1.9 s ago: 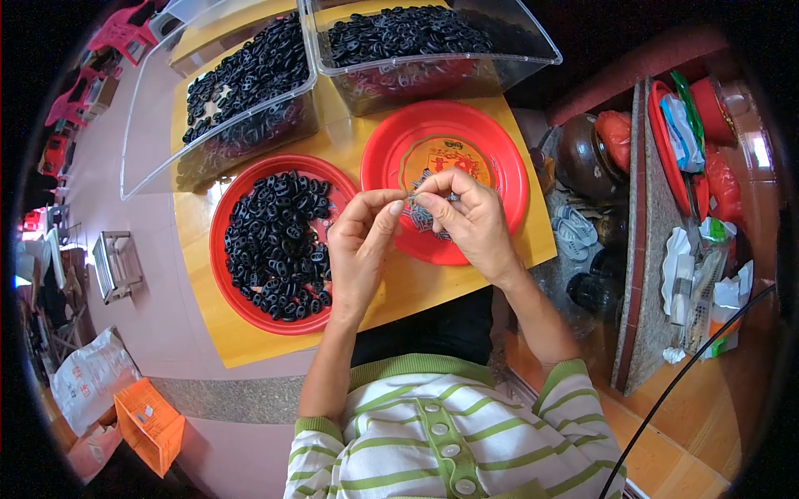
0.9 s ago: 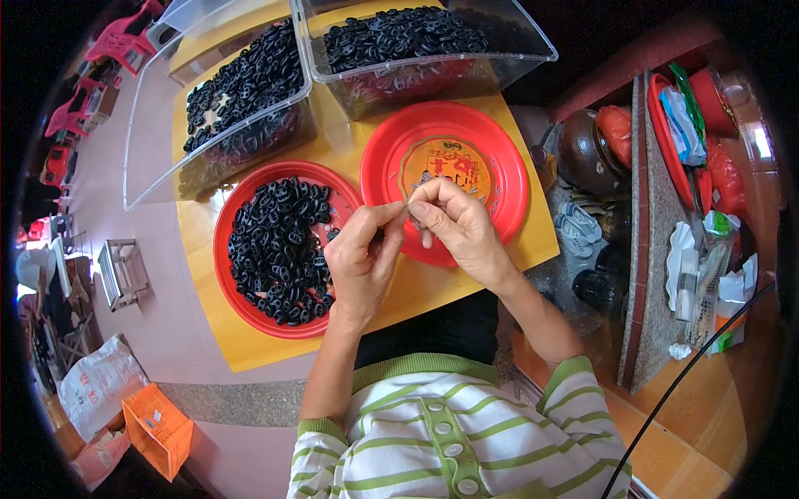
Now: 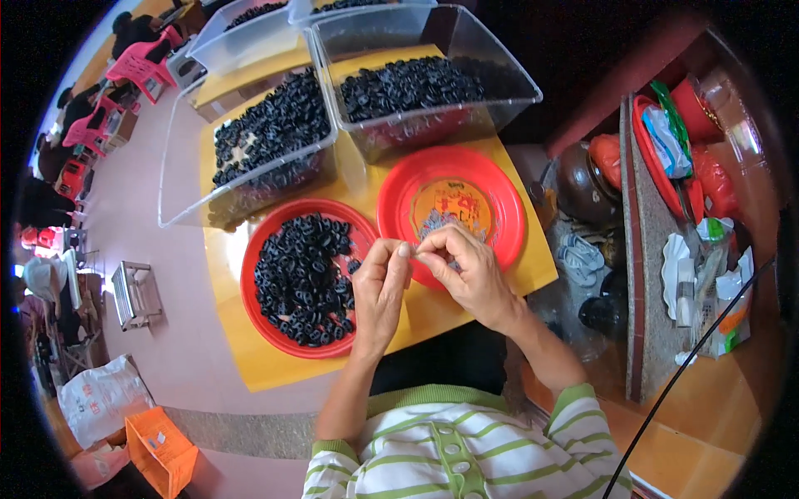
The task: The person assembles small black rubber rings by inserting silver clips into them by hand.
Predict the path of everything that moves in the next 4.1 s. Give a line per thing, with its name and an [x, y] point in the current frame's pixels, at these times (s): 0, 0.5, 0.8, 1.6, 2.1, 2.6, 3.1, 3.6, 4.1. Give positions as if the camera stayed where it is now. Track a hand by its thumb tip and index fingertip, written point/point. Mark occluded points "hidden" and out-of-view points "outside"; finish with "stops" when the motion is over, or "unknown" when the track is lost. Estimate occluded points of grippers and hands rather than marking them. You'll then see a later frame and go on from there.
small silver clip: [413, 253] [444, 218] [450, 231] hidden hidden [391, 305] [365, 284] [359, 287] [362, 294]
small black ring insert: hidden hidden [382, 250] [390, 289] [378, 293] [376, 291] [352, 293] [359, 292] [360, 296]
left hand: [403, 245]/[409, 255] [405, 232]/[398, 228] [406, 251]/[394, 229] [382, 293]/[378, 281] [372, 296]/[373, 287] [372, 300]/[367, 283] [343, 296]/[353, 287] [351, 296]/[359, 290] [355, 300]/[363, 292]
right hand: [426, 256]/[433, 249] [451, 227]/[451, 220] [457, 234]/[457, 229] [403, 296]/[404, 287] [397, 309]/[396, 302] [400, 306]/[397, 299] [375, 282]/[372, 277] [368, 283]/[365, 280] [370, 292]/[369, 290]

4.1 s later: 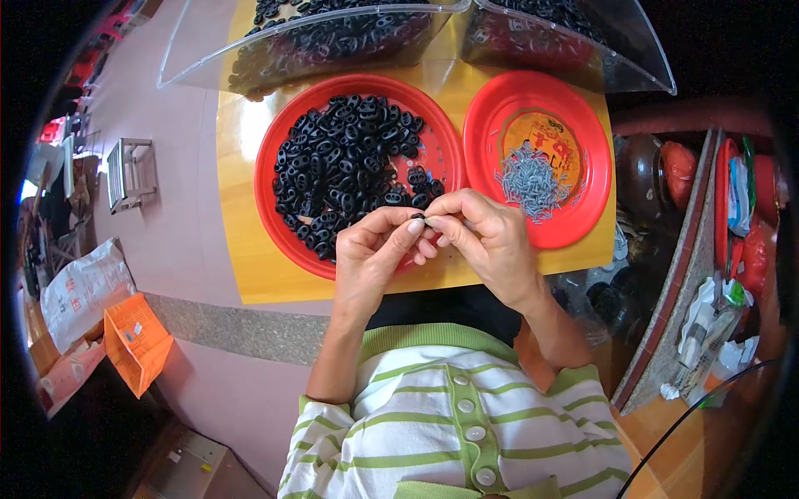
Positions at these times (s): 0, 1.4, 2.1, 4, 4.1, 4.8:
small silver clip: [424, 218] [430, 236] hidden hidden hidden hidden
small black ring insert: [417, 217] [422, 234] [407, 225] [420, 206] stops
black oval ring shell: [417, 177] [415, 177] [419, 170] [443, 204] [441, 204] [433, 204]
left hand: [412, 222]/[424, 215] [419, 238]/[426, 234] [403, 228]/[412, 225] [415, 210]/[422, 204] stops
right hand: [438, 220]/[437, 216] [428, 183]/[426, 168] [433, 169]/[427, 168] [458, 207]/[446, 188] [457, 208]/[444, 188] [449, 206]/[440, 190]

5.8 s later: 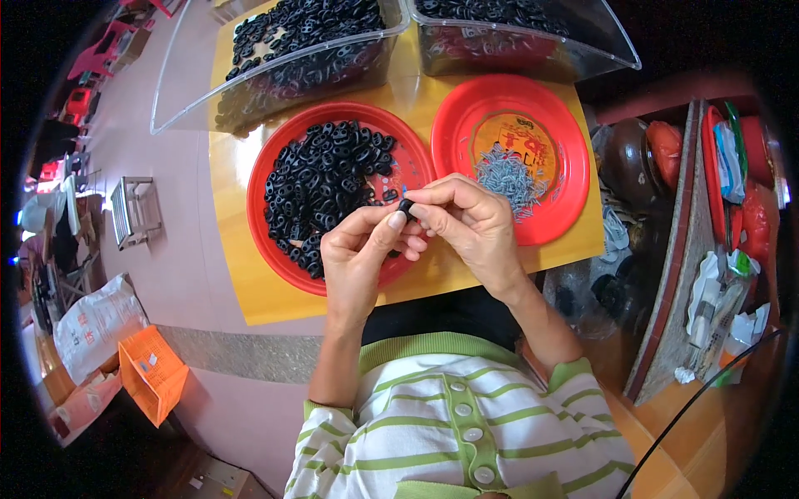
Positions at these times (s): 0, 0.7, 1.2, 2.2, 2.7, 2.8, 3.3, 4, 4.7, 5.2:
small black ring insert: [403, 210] [405, 215] [404, 213] [415, 214] [413, 250] [412, 251] [504, 36] hidden hidden hidden
black oval ring shell: [407, 206] [410, 210] [407, 210] [416, 212] [414, 250] [414, 251] [506, 36] hidden hidden hidden
small black ring insert: hidden hidden hidden hidden hidden hidden hidden hidden [378, 228] [431, 215]
small silver clip: hidden hidden hidden hidden hidden hidden hidden hidden [470, 131] [471, 192]
left hand: [395, 217]/[407, 208] [387, 218]/[401, 212] [395, 218]/[406, 210] [405, 224]/[405, 195] [407, 257]/[404, 238] [405, 257]/[402, 239] [383, 203]/[383, 184] [388, 206]/[385, 197] [380, 234]/[377, 221] [427, 222]/[438, 207]
right hand: [423, 207]/[416, 199] [425, 215]/[414, 198] [421, 217]/[412, 205] [423, 231]/[429, 207] [414, 267]/[424, 246] [412, 269]/[422, 248] [510, 56]/[511, 34] [472, 142]/[474, 134] [482, 137]/[479, 126] [482, 196]/[479, 186]

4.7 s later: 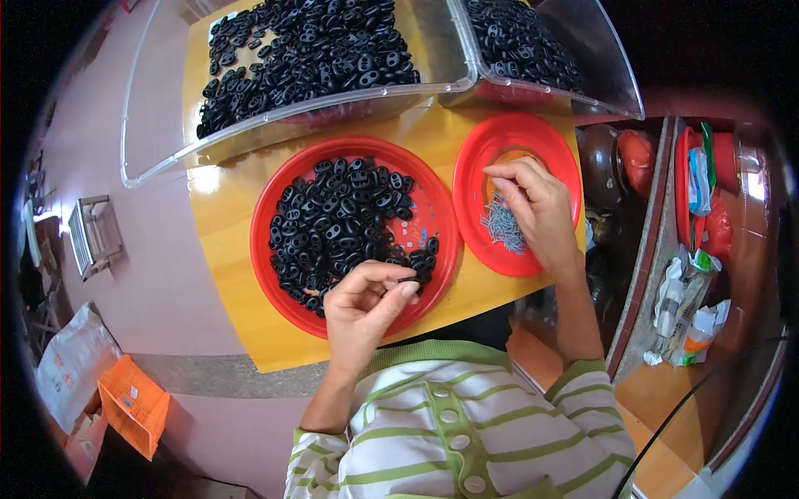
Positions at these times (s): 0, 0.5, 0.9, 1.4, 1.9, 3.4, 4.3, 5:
small black ring insert: [407, 281] [457, 266] [537, 279] [541, 283] [495, 279] [407, 277] [408, 262] [426, 256]
small silver clip: [488, 176] [495, 244] [554, 278] [549, 282] [503, 279] hidden hidden hidden
black oval ring shell: hidden hidden hidden hidden hidden [402, 210] [433, 257] [451, 248]
left hand: [409, 286]/[406, 274] [455, 273]/[462, 257] [534, 284]/[537, 274] [535, 286]/[536, 278] [486, 281]/[496, 274] [405, 283]/[414, 273] [405, 269]/[409, 251] [421, 264]/[428, 249]
right hand: [500, 183]/[497, 172] [504, 247]/[503, 239] [560, 279]/[557, 273] [556, 280]/[551, 275] [514, 278]/[508, 271] [404, 217]/[413, 205] [446, 264]/[444, 250] [461, 256]/[451, 233]

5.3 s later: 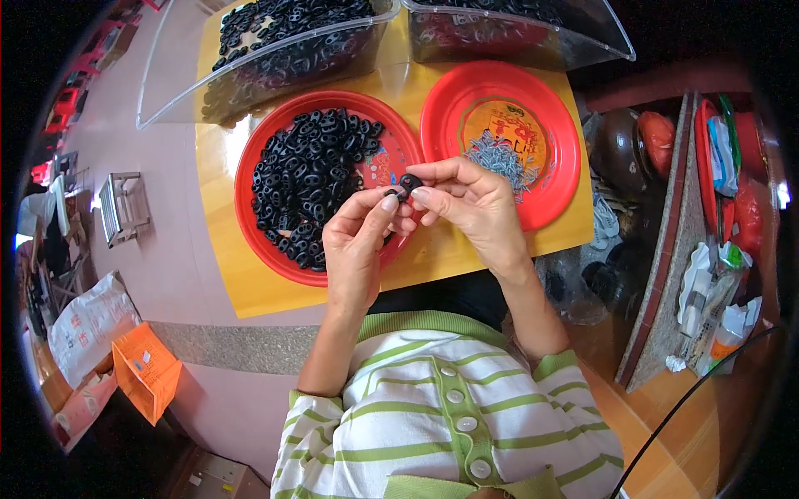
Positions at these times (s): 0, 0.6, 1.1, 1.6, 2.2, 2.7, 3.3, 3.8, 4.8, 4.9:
small black ring insert: [392, 195] [396, 193] [396, 193] [398, 190] [397, 190] [403, 188] [401, 186] [410, 204] hidden hidden
black oval ring shell: [411, 183] [409, 184] [409, 184] [412, 182] [410, 182] [409, 184] [403, 185] [411, 204] hidden hidden
left hand: [387, 200]/[396, 190] [390, 200]/[397, 188] [390, 198]/[398, 188] [393, 198]/[403, 189] [392, 196]/[400, 185] [393, 198]/[401, 184] [382, 191]/[392, 186] [402, 215]/[401, 190] [376, 209]/[378, 194] [377, 207]/[378, 192]
right hand: [423, 191]/[411, 171] [422, 194]/[413, 173] [421, 193]/[415, 174] [423, 190]/[415, 172] [422, 192]/[414, 172] [422, 194]/[414, 178] [411, 204]/[410, 176] [414, 223]/[415, 201] [515, 0]/outside [518, 11]/outside

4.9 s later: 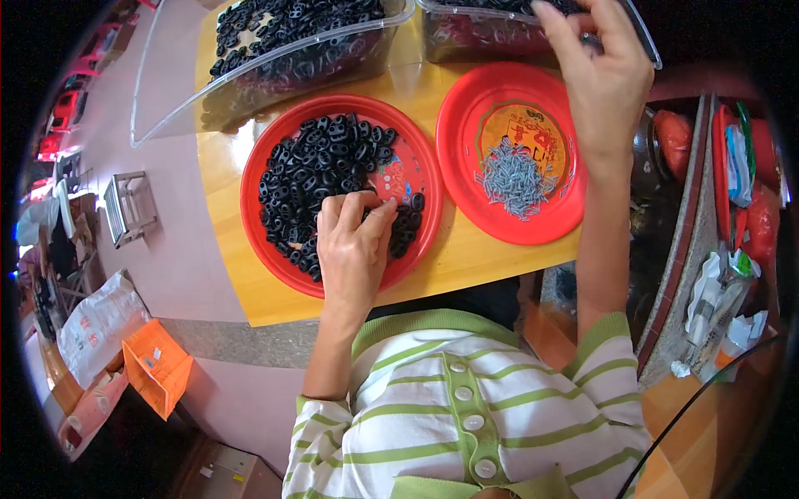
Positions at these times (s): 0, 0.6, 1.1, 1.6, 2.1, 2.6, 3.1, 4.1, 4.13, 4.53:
small black ring insert: hidden hidden [407, 208] [409, 220] [404, 207] [413, 210] [412, 212] [415, 220] [416, 220] [413, 235]
small silver clip: hidden hidden hidden hidden [417, 238] [419, 230] [421, 210] [424, 221] [424, 221] [419, 236]
left hand: [391, 218]/[392, 204] [377, 218]/[373, 197] [398, 218]/[399, 203] [395, 220]/[400, 217] [385, 213]/[393, 207] [401, 217]/[397, 205] [404, 218]/[412, 206] [406, 225]/[414, 214] [406, 225]/[415, 214] [409, 240]/[415, 231]
right hand: [547, 15]/outside [520, 160]/[519, 151] [490, 154]/[495, 148] [473, 151]/[479, 146] [433, 238]/[435, 226] [432, 233]/[434, 221] [437, 210]/[432, 203] [435, 220]/[430, 213] [435, 220]/[430, 214] [430, 233]/[427, 228]

